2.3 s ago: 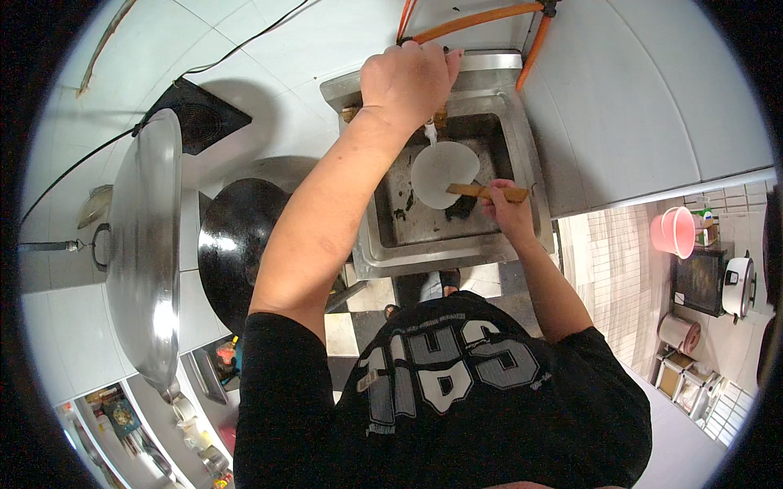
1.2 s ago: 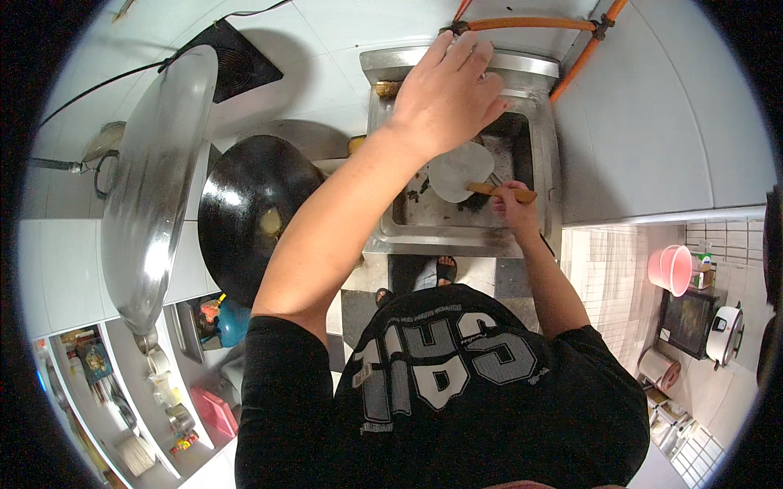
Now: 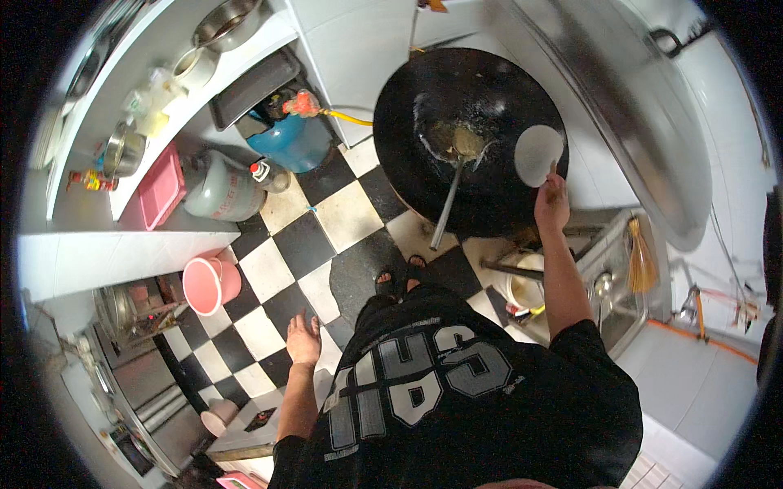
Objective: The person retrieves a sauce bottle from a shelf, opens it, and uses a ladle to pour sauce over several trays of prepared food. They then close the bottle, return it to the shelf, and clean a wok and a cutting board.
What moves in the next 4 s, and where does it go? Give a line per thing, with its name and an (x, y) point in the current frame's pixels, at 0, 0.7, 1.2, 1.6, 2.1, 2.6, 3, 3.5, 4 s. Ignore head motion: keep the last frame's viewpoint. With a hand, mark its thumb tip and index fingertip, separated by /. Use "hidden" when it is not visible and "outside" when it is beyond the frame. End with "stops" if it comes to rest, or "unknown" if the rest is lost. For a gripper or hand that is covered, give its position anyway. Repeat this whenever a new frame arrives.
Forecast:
white water scoop with wooden handle: (540, 156) (270, 80) (253, 78) stops
long metal wok spatula: (450, 196) (450, 196) (450, 196) (445, 194) (438, 192) (430, 190) (422, 185) (401, 179) (370, 153)
bamboo wok brush: (639, 254) (639, 254) (639, 254) (639, 254) (561, 204) (457, 155) (476, 151) (458, 163) (418, 155)
left hand: (315, 319)/(303, 310) (270, 308)/(267, 309) (320, 239)/(319, 242) (421, 243)/(417, 248) (463, 216)/(463, 221) (422, 230)/(419, 241) (410, 233)/(404, 244) (355, 219)/(353, 203) (329, 227)/(321, 208)
right hand: (550, 182)/(550, 178) (284, 83)/(284, 88) (478, 169)/(472, 170) (631, 233)/(627, 228) (610, 223)/(606, 220) (476, 187)/(481, 171) (472, 187)/(478, 172) (488, 183)/(488, 173) (422, 187)/(422, 177)

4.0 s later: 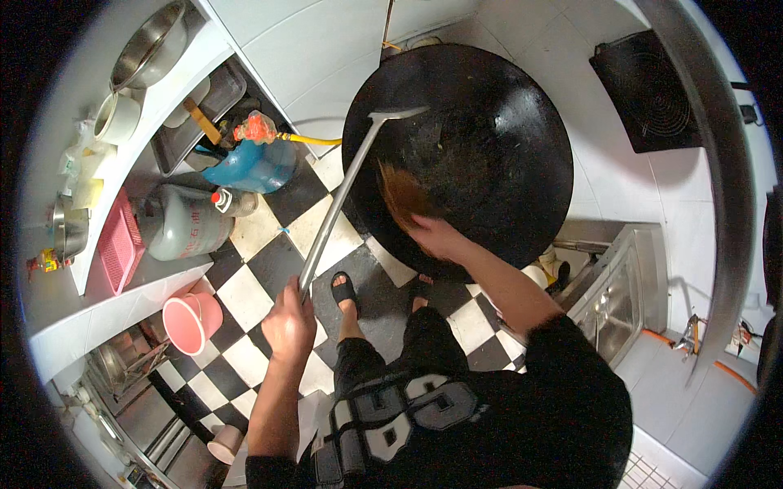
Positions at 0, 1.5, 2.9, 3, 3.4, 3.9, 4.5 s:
long metal wok spatula: (341, 196) (345, 222) (315, 222) (315, 224) (313, 228) (310, 224) (302, 227)
bamboo wok brush: (403, 198) (511, 211) (369, 139) (403, 87) (447, 204) (365, 146) (431, 123)
left hand: (305, 296)/(293, 277) (316, 330)/(302, 311) (301, 333)/(286, 317) (302, 339)/(287, 324) (305, 335)/(291, 320) (303, 342)/(287, 329) (296, 341)/(281, 328)
right hand: (408, 229)/(406, 212) (510, 239)/(513, 219) (388, 173)/(398, 153) (420, 126)/(432, 114) (458, 235)/(464, 215) (373, 179)/(387, 169) (428, 141)/(438, 138)

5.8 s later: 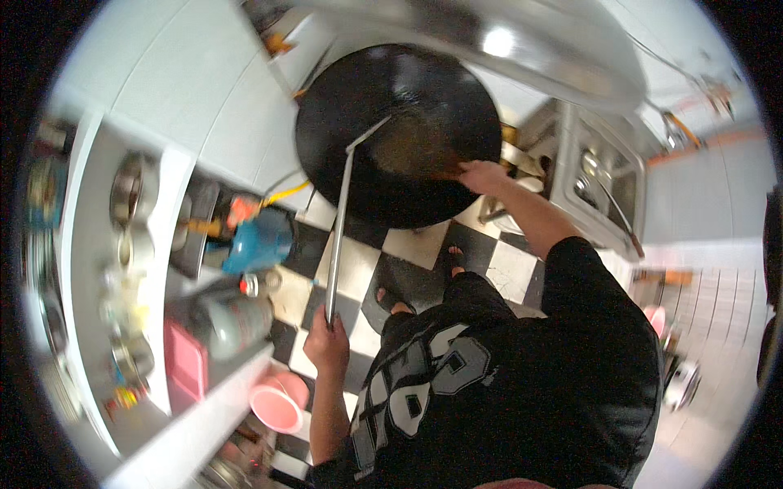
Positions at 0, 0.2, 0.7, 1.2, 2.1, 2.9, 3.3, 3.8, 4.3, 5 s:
white water scoop with wooden handle: (187, 225) (187, 225) (187, 225) (187, 225) (187, 225) (203, 221) (315, 163) (412, 95) (396, 155) (568, 145)
long metal wok spatula: (341, 214) (369, 183) (531, 186) (531, 201) (603, 206) stops
bamboo wok brush: (440, 167) (469, 167) (624, 203) (607, 130) stops
left hand: (335, 317)/(323, 306) (356, 288)/(345, 275) (552, 222)/(544, 229) (564, 239)/(552, 244) (394, 360)/(398, 366) (244, 257)/(253, 257) (356, 230)/(377, 246) (387, 390)/(384, 395) (339, 331)/(343, 333) (327, 306)/(319, 313)
right hand: (462, 175)/(460, 162) (481, 187)/(480, 171) (614, 218)/(605, 217) (595, 123)/(588, 127) (539, 146)/(533, 140) (387, 260)/(383, 239) (350, 219)/(348, 204) (432, 130)/(427, 125) (429, 170)/(430, 169) (604, 186)/(594, 182)

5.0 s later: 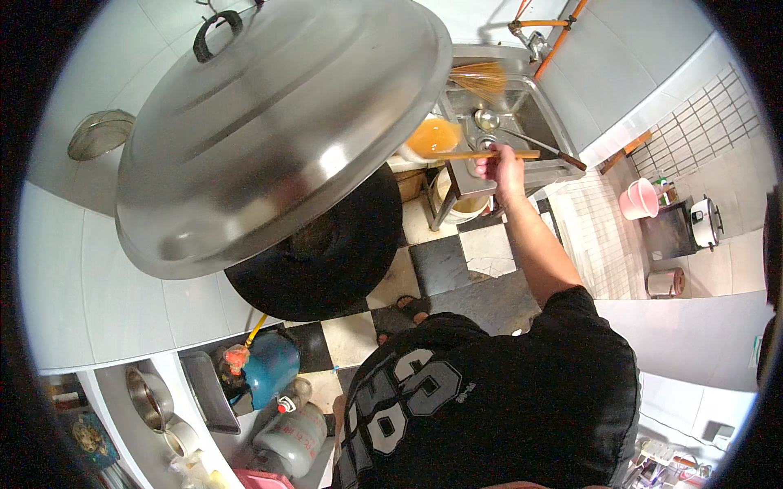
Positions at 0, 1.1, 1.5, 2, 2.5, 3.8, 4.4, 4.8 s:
white water scoop with wooden handle: (437, 141) (301, 211) (311, 257) (418, 147) hidden (410, 156) (320, 230) (303, 230)
left hand: (351, 388)/(350, 396) (409, 418)/(414, 418) (380, 413)/(383, 416) (346, 386)/(341, 389) (362, 390)/(366, 393) (349, 384)/(346, 386) (377, 406)/(384, 407) (418, 420)/(419, 421)
right hand: (499, 145)/(488, 147) (335, 236)/(331, 232) (341, 251)/(342, 250) (492, 154)/(476, 160) (444, 159)/(427, 163) (505, 157)/(485, 167) (350, 211)/(350, 212) (343, 251)/(343, 245)

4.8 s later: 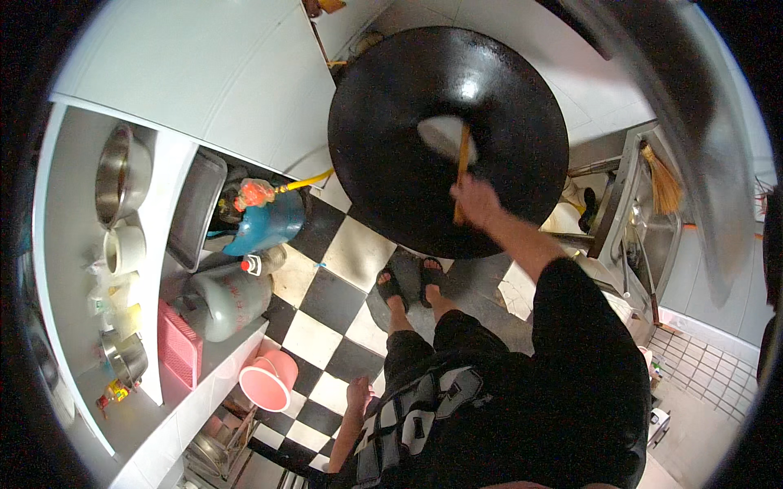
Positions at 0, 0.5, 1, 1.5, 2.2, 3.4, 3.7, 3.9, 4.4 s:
white water scoop with wooden handle: (450, 142) (505, 185) (591, 174) (201, 204) (189, 199) stops
left hand: (369, 380)/(368, 381) (341, 314)/(341, 319) (358, 314)/(353, 312) (310, 356)/(311, 352) (345, 368)/(319, 353) (336, 363)/(314, 344) (318, 339)/(309, 332) (318, 323)/(310, 318) (364, 347)/(355, 343)
right hand: (460, 193)/(464, 187) (576, 229)/(562, 228) (632, 235)/(615, 225) (229, 196)/(232, 201) (430, 227)/(426, 224) (418, 245)/(423, 241) (458, 331)/(459, 328) (543, 335)/(542, 340) (638, 292)/(645, 288)

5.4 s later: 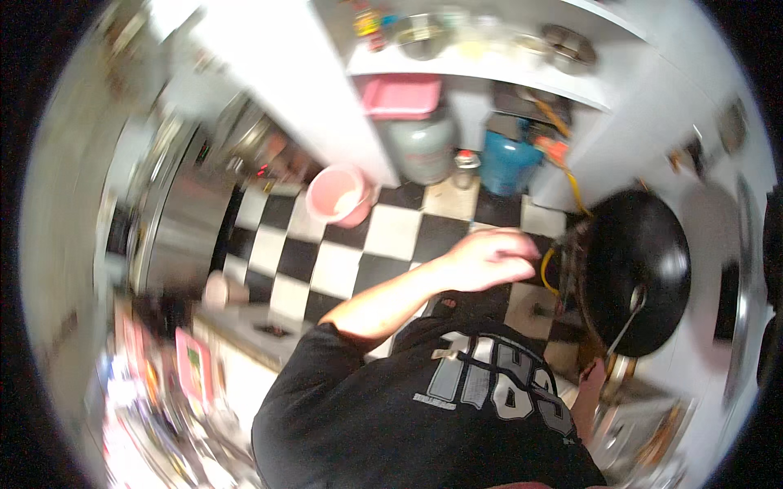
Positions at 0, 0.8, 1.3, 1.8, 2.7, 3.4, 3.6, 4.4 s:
metal ladle with dark wooden grip: (624, 328) hidden hidden hidden hidden (569, 260) (569, 260) hidden
pink basket of chopped vegetables: (193, 368) (193, 368) (193, 368) (193, 368) (192, 354) (367, 172) (420, 136) (434, 107)
left hand: (520, 284)/(514, 273) (410, 318)/(399, 290) (372, 394)/(382, 403) (276, 381)/(285, 377) (220, 364)/(225, 360) (317, 218)/(321, 218) (323, 203)/(328, 202) (299, 312)/(304, 320)
right hand: (599, 360)/(594, 365) (494, 202)/(497, 213) (476, 260)/(485, 268) (421, 234)/(426, 237) (310, 252)/(318, 249) (406, 209)/(403, 212) (453, 177)/(448, 184) (434, 135)/(431, 145)

